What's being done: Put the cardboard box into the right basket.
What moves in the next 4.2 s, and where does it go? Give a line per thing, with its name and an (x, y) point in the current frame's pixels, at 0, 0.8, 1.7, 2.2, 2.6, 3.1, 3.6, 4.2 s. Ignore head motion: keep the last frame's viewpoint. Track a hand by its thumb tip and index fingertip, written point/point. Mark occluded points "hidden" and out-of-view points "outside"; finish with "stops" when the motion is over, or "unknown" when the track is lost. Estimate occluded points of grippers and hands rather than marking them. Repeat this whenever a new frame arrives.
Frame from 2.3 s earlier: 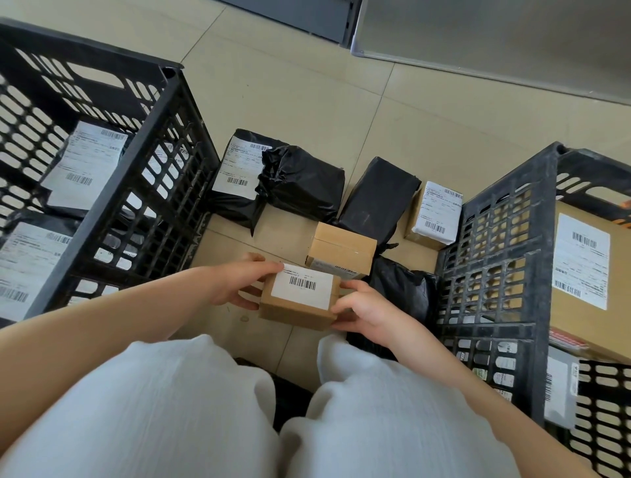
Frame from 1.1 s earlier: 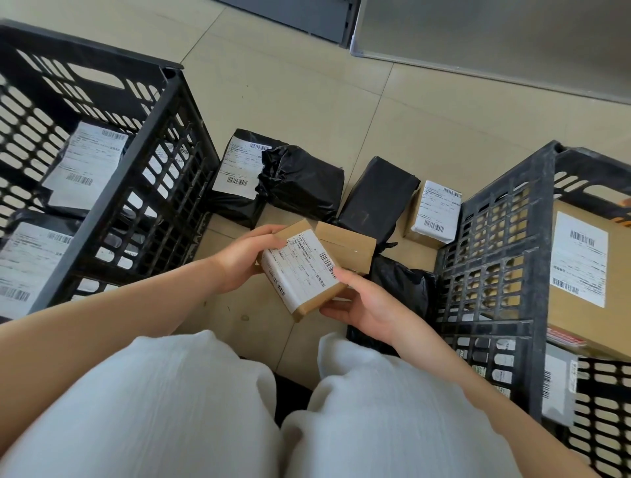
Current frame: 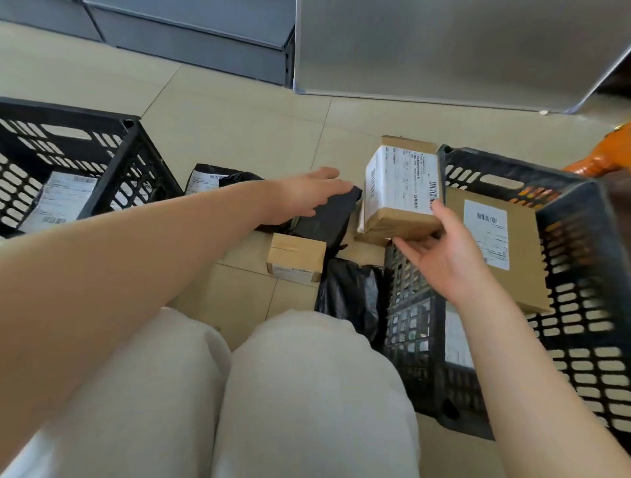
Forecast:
small cardboard box with white label: (402, 191) (494, 309) (460, 330) (458, 331) (457, 328) stops
left hand: (348, 185)/(337, 173) (393, 236)/(375, 221) (389, 250)/(382, 238) (387, 258)/(383, 250) (385, 258)/(383, 250) (380, 245)/(375, 239) (322, 195)/(315, 193) (262, 245)/(267, 242)
right hand: (426, 202)/(419, 203) (507, 328)/(492, 311) (463, 350)/(454, 334) (442, 349)/(437, 341) (441, 343)/(442, 339) (489, 294)/(492, 305) (455, 216)/(455, 212) (338, 244)/(346, 231)

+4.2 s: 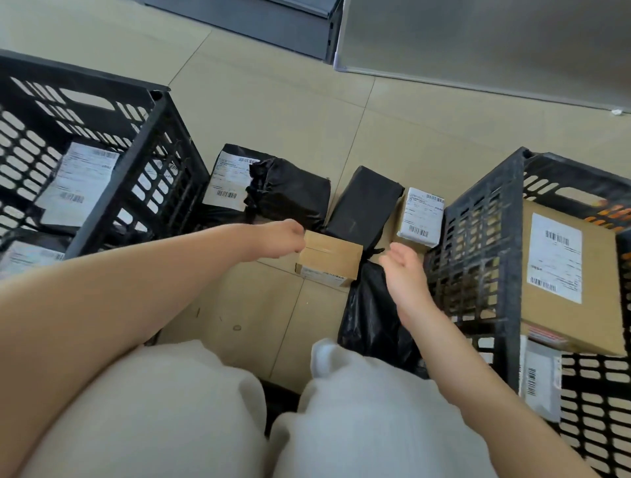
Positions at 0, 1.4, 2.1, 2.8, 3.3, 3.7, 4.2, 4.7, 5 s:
small cardboard box with white label: (329, 258) (311, 278) (305, 260) (415, 218) (553, 254) (584, 348) (592, 391) (554, 375) (551, 375)
left hand: (297, 248)/(302, 244) (301, 258)/(290, 245) (306, 224)/(301, 237) (356, 188)/(336, 190) (387, 237)/(376, 243) (387, 245)/(383, 244) (385, 248)/(371, 239) (380, 252)/(371, 255) (379, 251)/(369, 256)
right hand: (384, 256)/(392, 240) (334, 280)/(354, 265) (337, 271)/(333, 274) (457, 255)/(433, 257) (625, 318)/(557, 299) outside/(621, 381) outside/(629, 417) (583, 424)/(571, 404) (567, 425)/(554, 400)

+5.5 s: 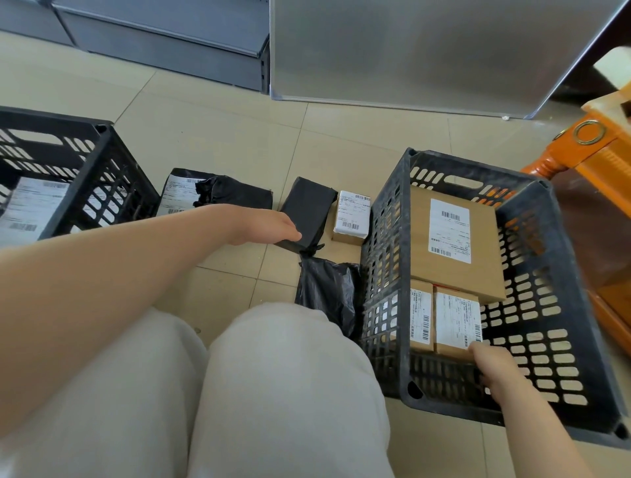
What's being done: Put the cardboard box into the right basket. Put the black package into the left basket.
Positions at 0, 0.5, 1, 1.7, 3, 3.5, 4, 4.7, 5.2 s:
glossy black plastic package: (328, 293) (328, 293) (328, 293) (327, 297) (300, 268) (264, 252) (261, 255) (248, 260) (216, 234)
left hand: (299, 234)/(296, 230) (273, 230)/(264, 232) (251, 238)/(250, 236) (198, 284)/(197, 278) (229, 275)/(235, 273) (237, 252)/(247, 266) (233, 254)/(246, 251) (229, 245)/(237, 242) (202, 231)/(216, 241)
right hand: (471, 348)/(472, 353) (425, 255)/(436, 233) (323, 279)/(325, 265) (302, 306)/(314, 303) (317, 265)/(317, 262) (287, 264)/(275, 259) (285, 264)/(281, 266) (265, 241)/(265, 239) (245, 213)/(236, 211)

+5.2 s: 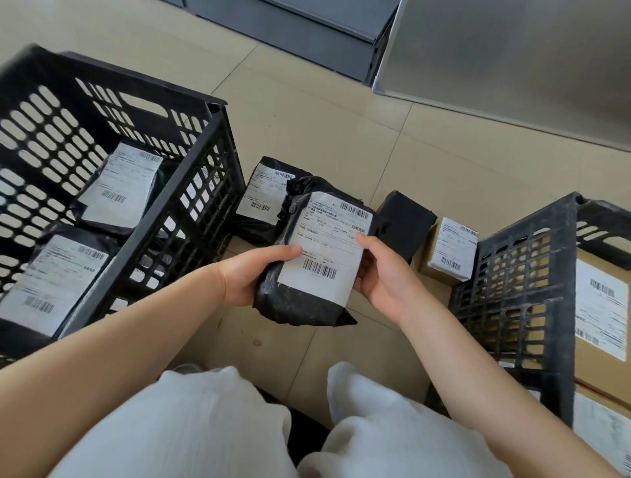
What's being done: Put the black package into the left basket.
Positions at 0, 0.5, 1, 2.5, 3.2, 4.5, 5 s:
glossy black plastic package: (315, 256) (263, 198) (161, 137) (170, 173) (171, 177) (160, 187) (160, 187)
crumpled black plastic package: (317, 187) (317, 187) (317, 187) (317, 187) (317, 187) (315, 203) (304, 207)
left hand: (311, 259)/(316, 267) (246, 195)/(253, 196) (132, 139)/(147, 142) (185, 192)/(181, 153) (201, 203)/(196, 170) (277, 221)/(282, 206) (276, 256)/(281, 249)
right hand: (355, 239)/(343, 233) (321, 179)/(309, 194) (225, 142)/(229, 144) (206, 195)/(176, 143) (258, 195)/(242, 149) (324, 224)/(327, 213) (323, 214)/(328, 219)

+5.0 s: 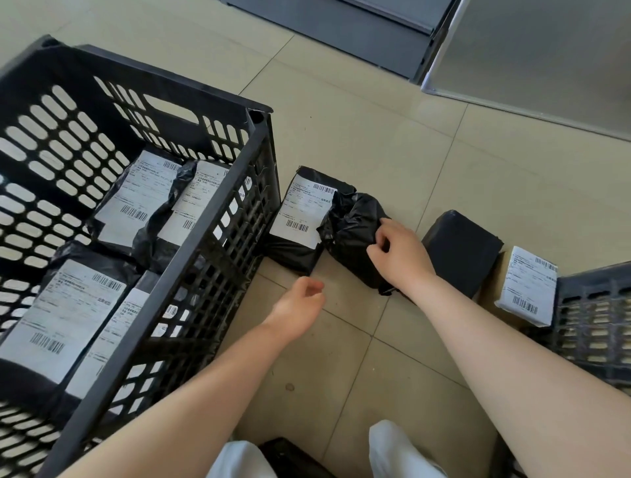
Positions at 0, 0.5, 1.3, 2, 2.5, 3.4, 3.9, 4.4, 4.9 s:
crumpled black plastic package: (357, 237) (354, 245) (362, 285) (364, 264) (369, 235) (93, 113) (105, 172) (123, 175) (135, 175)
left hand: (319, 292)/(324, 282) (320, 274)/(319, 268) (340, 292)/(331, 257) (331, 269)/(289, 219) (342, 246)/(327, 220) (57, 132)/(41, 101) (55, 173)/(55, 159) (114, 183)/(93, 142) (161, 194)/(142, 155)
right hand: (377, 243)/(383, 249) (389, 239)/(374, 242) (351, 269)/(341, 216) (379, 287)/(375, 240) (371, 254)/(354, 235) (176, 205)/(201, 178) (189, 218)/(209, 193) (186, 219)/(200, 183) (188, 219)/(201, 184)

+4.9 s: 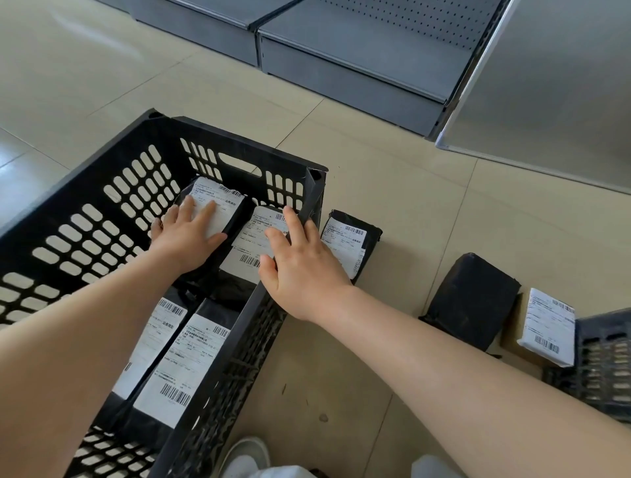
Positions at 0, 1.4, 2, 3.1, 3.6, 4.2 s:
crumpled black plastic package: (210, 217) (197, 223) stops
matte black rectangular package: (471, 301) (471, 301) (471, 301) (457, 320) (447, 300) (410, 283)
left hand: (225, 233)/(211, 200) (353, 271)/(361, 234) (340, 319)/(342, 287) (342, 344)/(350, 314) (362, 336)/(357, 315) (397, 304)/(403, 311)
right hand: (265, 255)/(271, 226) (447, 289)/(459, 266) (450, 335)/(451, 306) (430, 348)/(466, 317) (456, 310)/(459, 305) (455, 320)/(413, 298)

